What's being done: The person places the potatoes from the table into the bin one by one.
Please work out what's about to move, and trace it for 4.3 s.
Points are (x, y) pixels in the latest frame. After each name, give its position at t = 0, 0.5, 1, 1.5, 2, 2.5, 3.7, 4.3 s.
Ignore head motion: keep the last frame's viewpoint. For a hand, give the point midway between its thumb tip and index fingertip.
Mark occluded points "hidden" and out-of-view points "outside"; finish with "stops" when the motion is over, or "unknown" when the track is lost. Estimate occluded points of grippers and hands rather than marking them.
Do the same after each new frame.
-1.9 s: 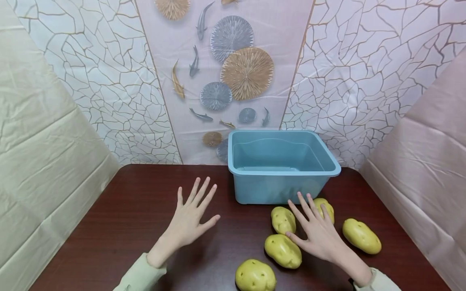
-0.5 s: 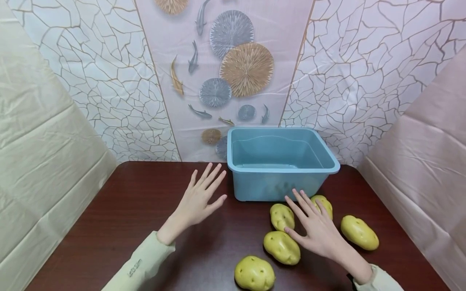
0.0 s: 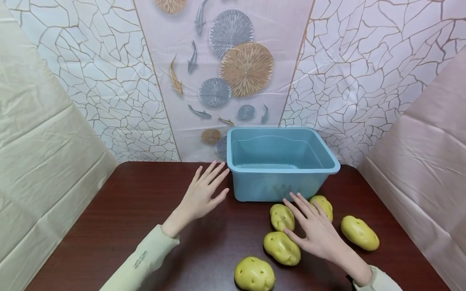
left hand: (233, 179) (234, 172) (242, 169) (250, 168) (255, 166) (256, 168) unknown
right hand: (286, 213) (286, 216) (285, 219) (284, 223) (282, 224) (280, 228) (278, 237) (276, 241)

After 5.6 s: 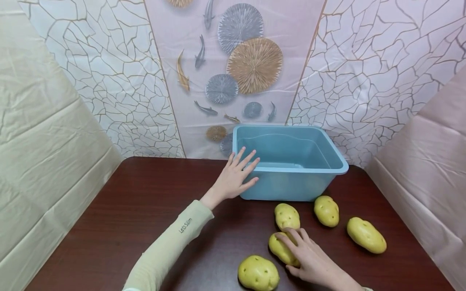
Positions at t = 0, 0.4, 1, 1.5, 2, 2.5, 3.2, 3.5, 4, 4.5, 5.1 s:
yellow potato: (285, 248) (286, 248) (287, 249) (288, 247) (290, 243) (293, 236) (295, 224) (295, 218) (295, 208) (295, 198) (292, 188)
right hand: (284, 248) (286, 249) (287, 248) (289, 246) (291, 243) (293, 237) (296, 224) (296, 217) (296, 209) (296, 198) (292, 189)

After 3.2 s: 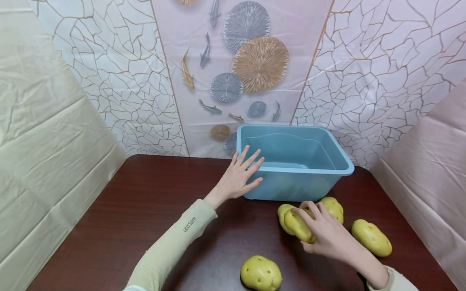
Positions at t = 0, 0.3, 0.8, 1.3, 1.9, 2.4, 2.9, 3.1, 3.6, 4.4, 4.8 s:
yellow potato: (299, 226) (300, 219) (299, 209) (300, 198) (296, 189) (296, 180) (296, 171) (296, 167) (295, 160) (295, 151) (296, 147)
right hand: (301, 225) (301, 218) (301, 210) (301, 199) (297, 189) (297, 180) (295, 171) (296, 168) (296, 161) (296, 152) (297, 147)

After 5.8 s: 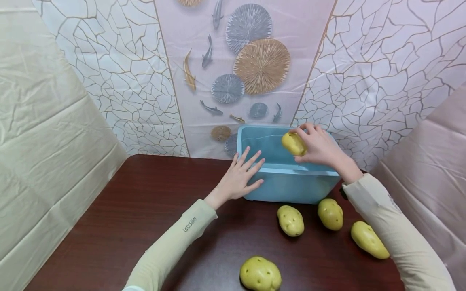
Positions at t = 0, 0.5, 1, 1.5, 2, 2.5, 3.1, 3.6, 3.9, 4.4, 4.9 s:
yellow potato: (294, 144) (290, 145) (290, 146) (290, 149) (289, 153) (288, 155) (264, 165) (264, 165) (264, 165) (264, 165) hidden
right hand: (296, 145) (292, 148) (292, 149) (293, 151) (292, 155) (292, 156) (295, 155) (299, 154) (301, 155) (302, 156) (301, 160)

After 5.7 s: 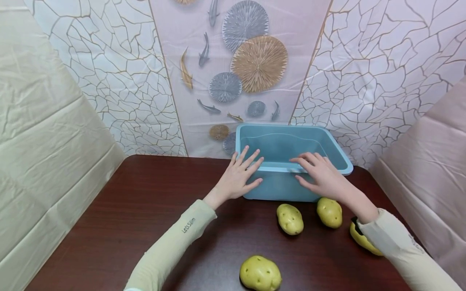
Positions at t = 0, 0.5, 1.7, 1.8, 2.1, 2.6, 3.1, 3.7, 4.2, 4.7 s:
right hand: (297, 169) (296, 180) (284, 204) (283, 205) (276, 213) (267, 225) (260, 236) (258, 253) (255, 261) (252, 266)

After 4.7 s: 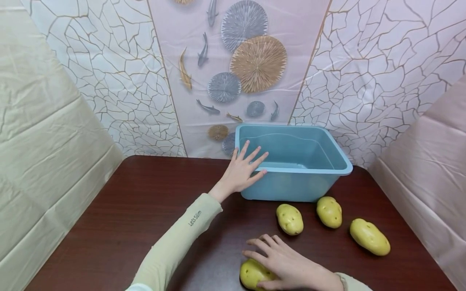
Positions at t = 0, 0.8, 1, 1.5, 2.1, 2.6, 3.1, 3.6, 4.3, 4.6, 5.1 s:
yellow potato: (259, 274) (259, 274) (259, 274) (258, 275) (258, 275) (259, 271) (262, 265) (266, 257) (271, 245) (274, 240) (278, 232)
right hand: (252, 266) (252, 277) (252, 278) (251, 281) (251, 281) (252, 277) (258, 269) (261, 261) (268, 248) (270, 242) (274, 233)

